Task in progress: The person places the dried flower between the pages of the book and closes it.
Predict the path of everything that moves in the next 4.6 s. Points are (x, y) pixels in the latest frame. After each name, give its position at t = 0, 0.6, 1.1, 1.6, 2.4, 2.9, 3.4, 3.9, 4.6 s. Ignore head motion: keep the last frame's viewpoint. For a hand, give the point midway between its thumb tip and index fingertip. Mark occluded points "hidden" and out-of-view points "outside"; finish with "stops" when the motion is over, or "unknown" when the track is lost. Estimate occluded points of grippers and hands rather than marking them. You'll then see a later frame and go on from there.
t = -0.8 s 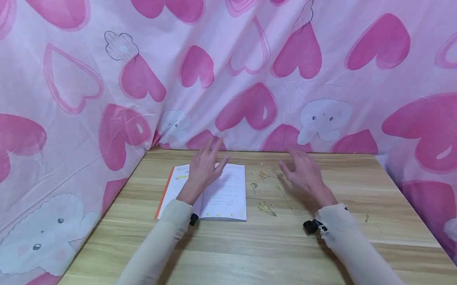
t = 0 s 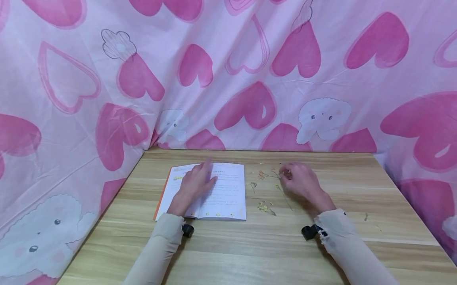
orange dried flower sprig: (268, 175) (268, 175) (268, 174) (257, 170) (226, 176) (223, 179) stops
left hand: (214, 169) (215, 177) (216, 178) (216, 179) (217, 179) (217, 179) (218, 180) (220, 180) (242, 205)
right hand: (282, 176) (284, 180) (284, 180) (274, 177) (243, 183) (238, 184) (241, 174) stops

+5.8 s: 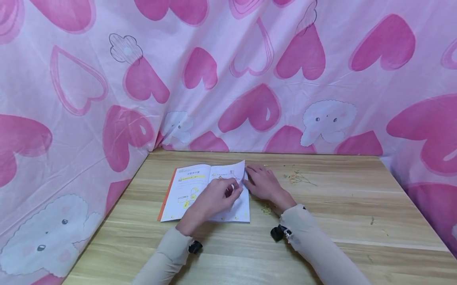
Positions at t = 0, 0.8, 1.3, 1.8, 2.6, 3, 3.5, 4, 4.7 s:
left hand: (240, 193) (227, 183) (214, 179) (192, 176) (170, 186) (170, 194) (172, 195) (205, 177) (216, 183)

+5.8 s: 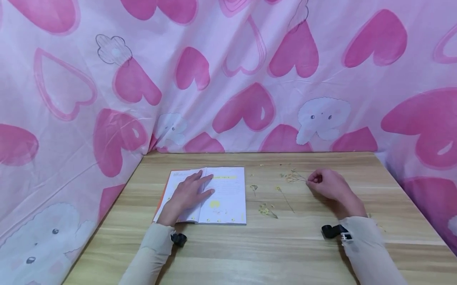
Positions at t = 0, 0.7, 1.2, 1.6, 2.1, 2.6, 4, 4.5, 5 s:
branched dried flower sprig: (294, 177) (294, 175) (287, 170) (279, 169) (263, 172) (250, 174) (227, 181) stops
right hand: (310, 184) (311, 184) (304, 181) (294, 179) (278, 182) (265, 181) (240, 183) (242, 178) (242, 179)

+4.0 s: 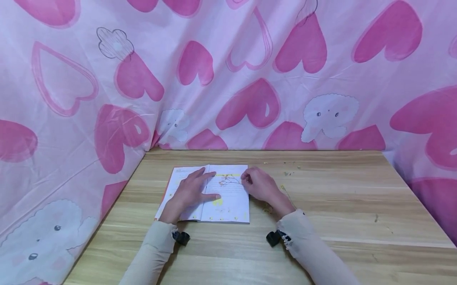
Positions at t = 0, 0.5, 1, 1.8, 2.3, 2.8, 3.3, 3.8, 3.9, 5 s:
branched dried flower sprig: (230, 180) (230, 181) (230, 181) (230, 181) (227, 178) (222, 173) hidden hidden hidden hidden
left hand: (217, 185) (217, 185) (217, 177) (249, 206) (244, 196) (233, 188) (221, 174) (194, 162) (186, 163) (207, 182)
right hand: (243, 182) (246, 176) (245, 177) (245, 177) (247, 172) (245, 176) stops

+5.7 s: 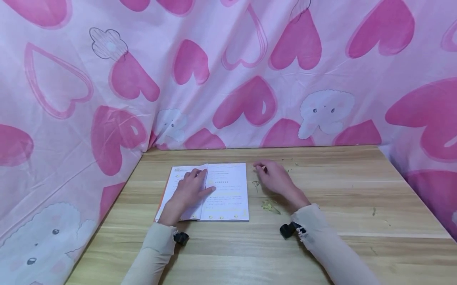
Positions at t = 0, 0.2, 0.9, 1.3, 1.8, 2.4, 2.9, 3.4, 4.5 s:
small yellow dried flower: (256, 184) (256, 184) (256, 186) (255, 185) (251, 180) (228, 182) stops
left hand: (210, 180) (211, 180) (211, 179) (211, 179) (212, 181) (212, 181) (212, 181) (212, 181) (244, 206)
right hand: (255, 167) (261, 174) (264, 187) (266, 188) (261, 183) (238, 186) (239, 183) (243, 174) (243, 175)

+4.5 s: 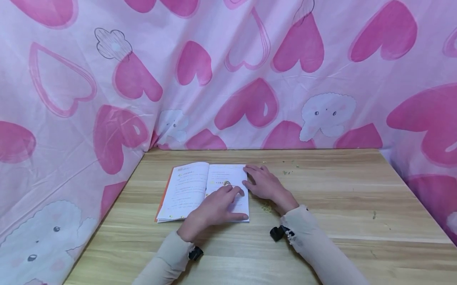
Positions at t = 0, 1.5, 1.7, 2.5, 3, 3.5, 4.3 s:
left hand: (245, 207) (227, 187) (226, 179) (204, 164) (187, 162) (178, 171) (192, 178)

